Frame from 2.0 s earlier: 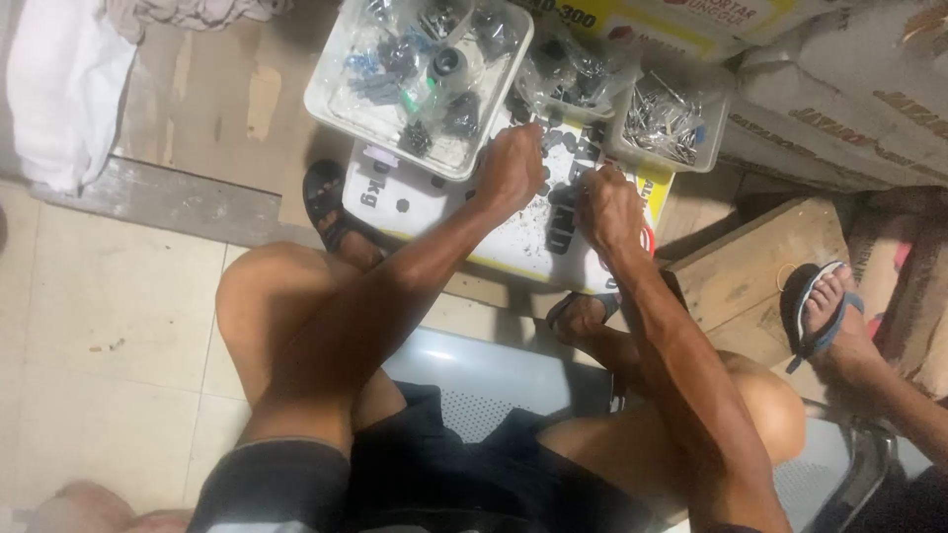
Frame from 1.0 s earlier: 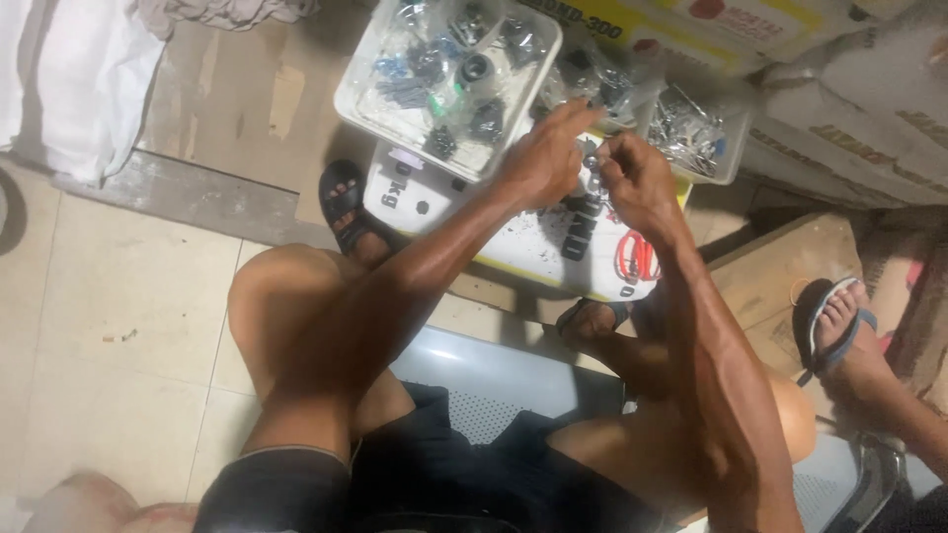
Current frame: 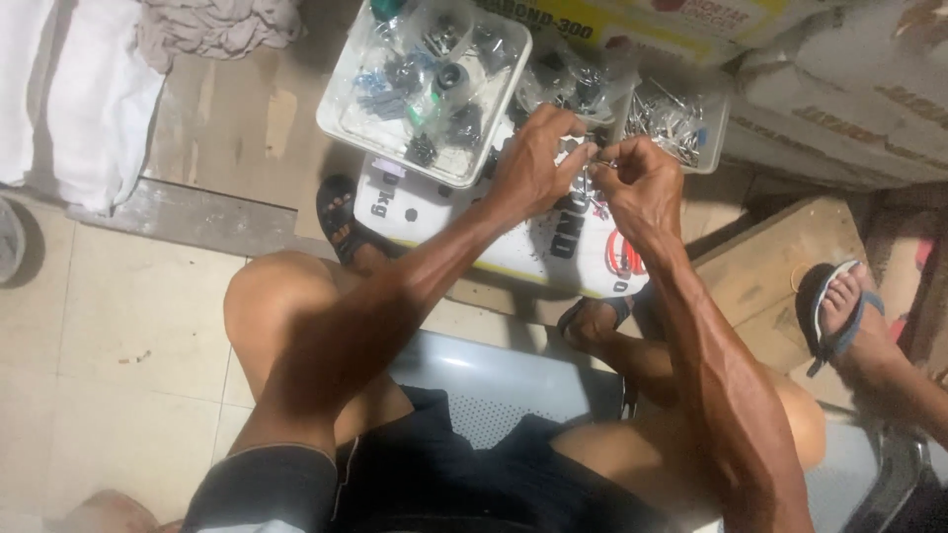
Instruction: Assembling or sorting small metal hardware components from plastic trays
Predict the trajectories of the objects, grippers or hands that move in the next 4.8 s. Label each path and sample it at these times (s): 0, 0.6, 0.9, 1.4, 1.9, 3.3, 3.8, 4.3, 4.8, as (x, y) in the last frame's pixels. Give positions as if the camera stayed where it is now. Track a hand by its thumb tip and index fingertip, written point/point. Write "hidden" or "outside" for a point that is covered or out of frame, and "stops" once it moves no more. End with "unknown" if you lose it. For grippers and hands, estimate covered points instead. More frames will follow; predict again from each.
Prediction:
small metal pin with black washer: (598, 161) (599, 194) hidden hidden hidden hidden hidden hidden hidden
small metal pin with black washer: hidden hidden hidden hidden (594, 146) (599, 185) hidden hidden hidden
left hand: (587, 146)/(583, 143) (545, 180)/(539, 186) (546, 116)/(558, 132) (549, 102)/(556, 102) (573, 154)/(579, 159) (568, 149)/(570, 145) (555, 105)/(562, 116) (551, 101)/(555, 107) (597, 147)/(606, 149)
right hand: (597, 169)/(605, 159) (593, 207)/(591, 196) (592, 200)/(587, 195) (540, 159)/(543, 161) (607, 156)/(600, 132) (599, 194)/(605, 180) (601, 196)/(604, 208) (534, 168)/(536, 174) (631, 159)/(628, 147)

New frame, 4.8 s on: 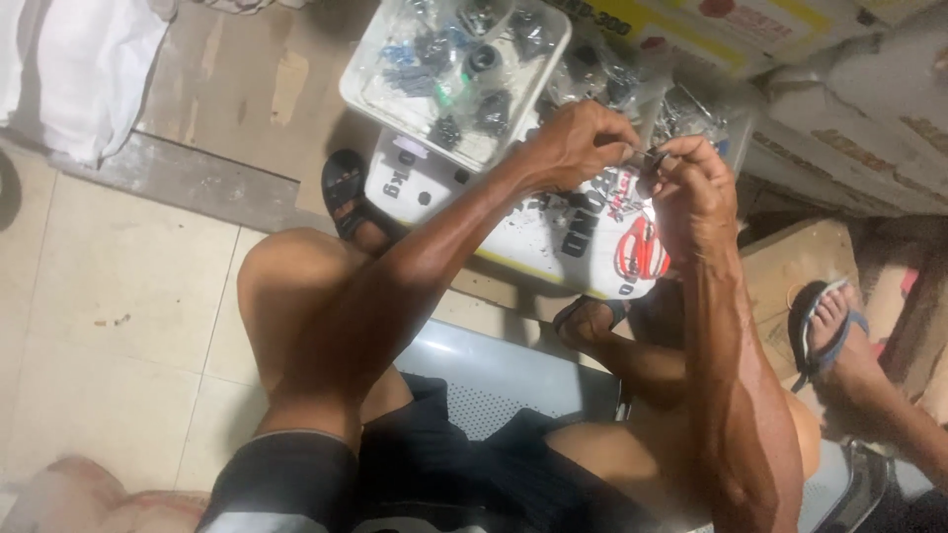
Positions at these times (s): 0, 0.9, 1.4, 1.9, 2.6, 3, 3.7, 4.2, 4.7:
small metal pin with black washer: (650, 158) (651, 156) (616, 197) hidden hidden hidden hidden hidden hidden
small metal pin with black washer: hidden hidden hidden hidden (629, 136) (674, 153) (656, 166) (623, 199) hidden
left hand: (629, 146)/(637, 149) (637, 143)/(644, 153) (581, 153)/(594, 138) (613, 68)/(611, 12) (600, 129)/(629, 130) (642, 142)/(639, 159) (648, 154)/(650, 159) (574, 156)/(577, 159) (607, 52)/(616, 53)
right hand: (663, 162)/(660, 149) (647, 158)/(654, 154) (623, 209)/(622, 201) (578, 151)/(577, 164) (637, 152)/(640, 142) (702, 160)/(701, 154) (656, 163)/(663, 166) (627, 213)/(630, 196) (601, 178)/(595, 189)

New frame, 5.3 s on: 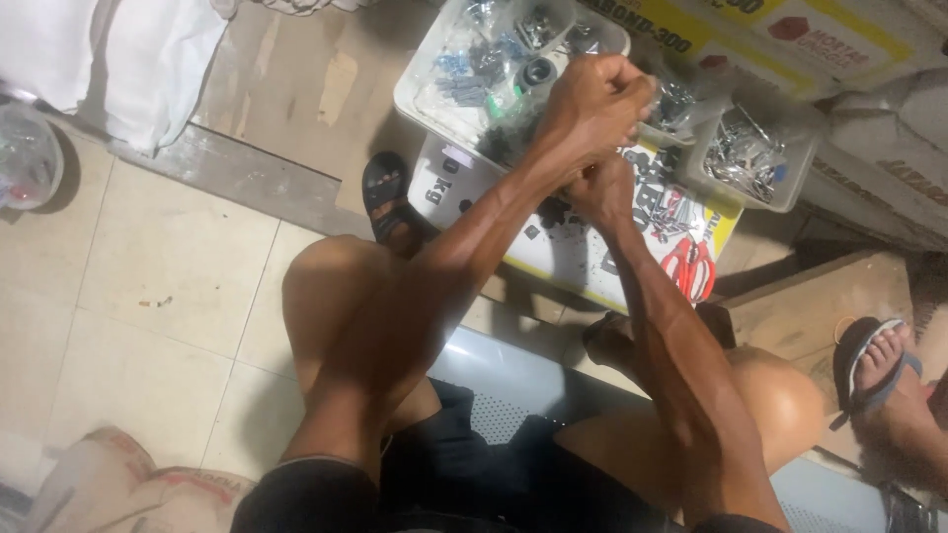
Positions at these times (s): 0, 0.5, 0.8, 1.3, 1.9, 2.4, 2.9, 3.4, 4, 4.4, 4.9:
small metal pin with black washer: hidden (726, 202) (722, 199) (712, 186) (677, 198) (663, 202) hidden hidden hidden hidden hidden
small metal pin with black washer: hidden hidden hidden hidden hidden hidden hidden hidden (736, 213) (727, 189) (712, 188)
left hand: (650, 86)/(649, 101) (678, 191)/(669, 198) (696, 187)/(674, 213) (678, 177)/(671, 196) (661, 170)/(669, 181) (640, 132)/(643, 149) (657, 176)/(675, 173) (687, 174)/(692, 181) (680, 158)/(695, 161) (701, 159)/(703, 150) (688, 161)/(694, 158)
right hand: (581, 168)/(578, 182) (754, 215)/(741, 190) (745, 206)/(746, 192) (727, 195)/(729, 174) (679, 201)/(687, 204) (665, 204)/(661, 198) (668, 230)/(670, 216) (680, 228)/(667, 247) (751, 215)/(745, 197) (734, 194)/(739, 180) (719, 188)/(723, 177)

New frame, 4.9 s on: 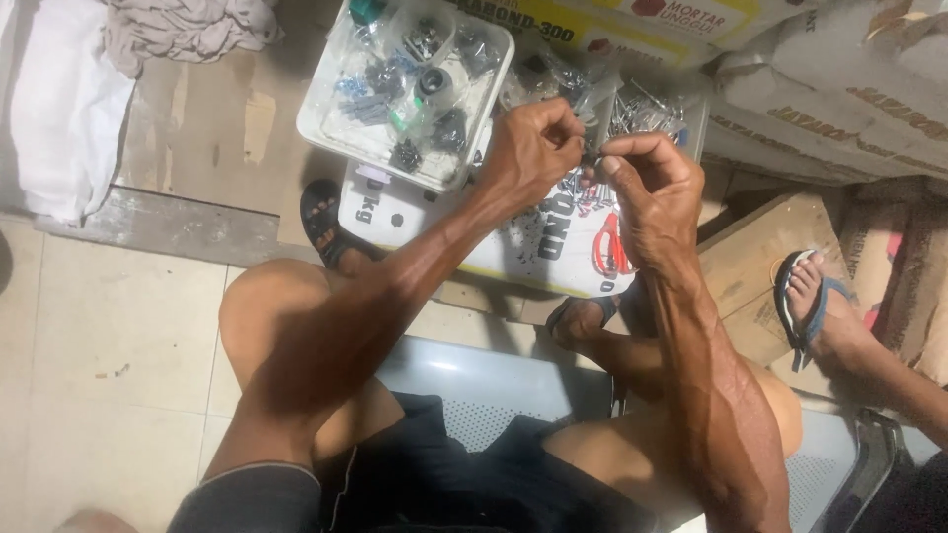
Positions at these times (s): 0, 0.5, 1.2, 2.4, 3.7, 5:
small metal pin with black washer: (592, 160) (572, 139) hidden hidden hidden hidden
small metal pin with black washer: hidden hidden hidden (619, 184) (561, 157) hidden
left hand: (577, 138)/(582, 135) (575, 135)/(572, 146) (515, 115)/(518, 114) (490, 213)/(490, 213) (551, 155)/(563, 152) (517, 205)/(516, 210)
right hand: (598, 159)/(600, 148) (583, 136)/(572, 140) (522, 135)/(523, 155) (631, 191)/(628, 175) (571, 159)/(564, 147) (564, 158)/(558, 150)

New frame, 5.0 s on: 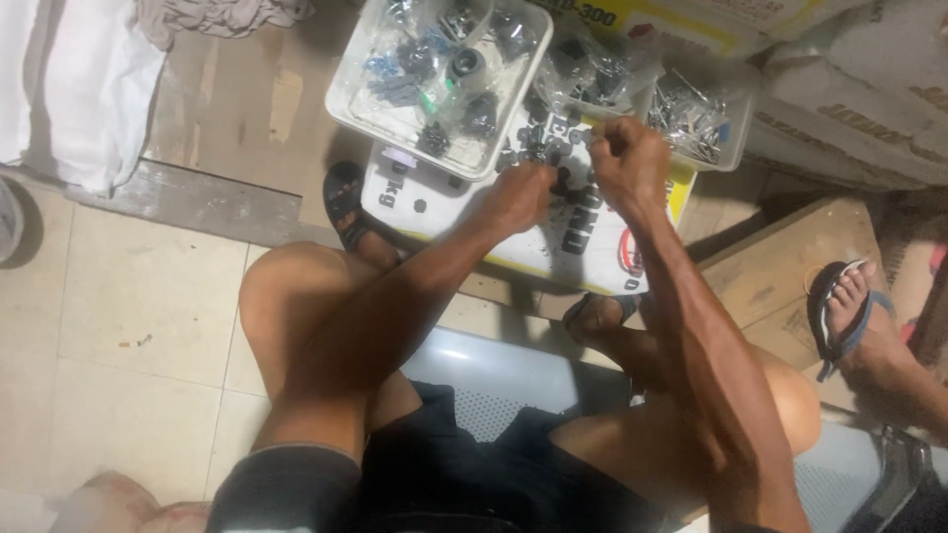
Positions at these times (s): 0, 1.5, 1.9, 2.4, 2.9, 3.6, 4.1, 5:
small metal pin with black washer: hidden hidden hidden hidden hidden hidden (629, 187) (612, 161)
left hand: (544, 195)/(543, 200) (589, 127)/(587, 114) (591, 134)/(591, 122) (595, 138)/(604, 130) (559, 200)/(555, 202) (547, 204)/(551, 205) (567, 183)/(562, 183) (588, 135)/(593, 125)
right hand: (597, 148)/(591, 139) (635, 157)/(628, 150) (634, 156)/(624, 150) (623, 142)/(620, 122) (572, 165)/(575, 161) (596, 186)/(594, 175) (645, 192)/(636, 178) (627, 164)/(620, 156)

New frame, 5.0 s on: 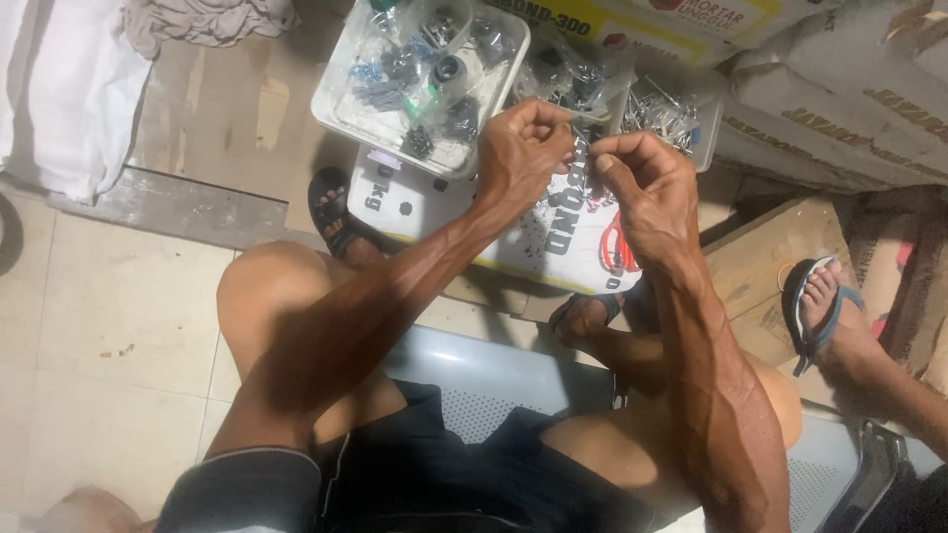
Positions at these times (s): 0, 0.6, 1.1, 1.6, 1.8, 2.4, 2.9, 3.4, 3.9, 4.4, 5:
small metal pin with black washer: (590, 155) (584, 136) (559, 139) hidden hidden hidden hidden hidden hidden hidden hidden
small metal pin with black washer: hidden hidden hidden hidden hidden hidden (593, 188) (586, 165) (573, 143) hidden hidden
left hand: (566, 132)/(571, 122) (573, 133)/(581, 136) (548, 155)/(550, 161) (526, 217)/(521, 216) (531, 204)/(529, 201) (556, 201)/(559, 201) (566, 159)/(563, 151) (566, 142)/(567, 128) (560, 150)/(571, 145) (540, 204)/(542, 206) (541, 189)/(542, 195)
right hand: (604, 158)/(596, 151) (590, 144)/(589, 143) (554, 138)/(554, 138) (585, 162)/(577, 156) (592, 197)/(591, 185) (581, 210)/(582, 192) (612, 193)/(600, 181) (605, 168)/(590, 162) (582, 154)/(581, 145) (593, 179)/(592, 178) (593, 216)/(590, 212)

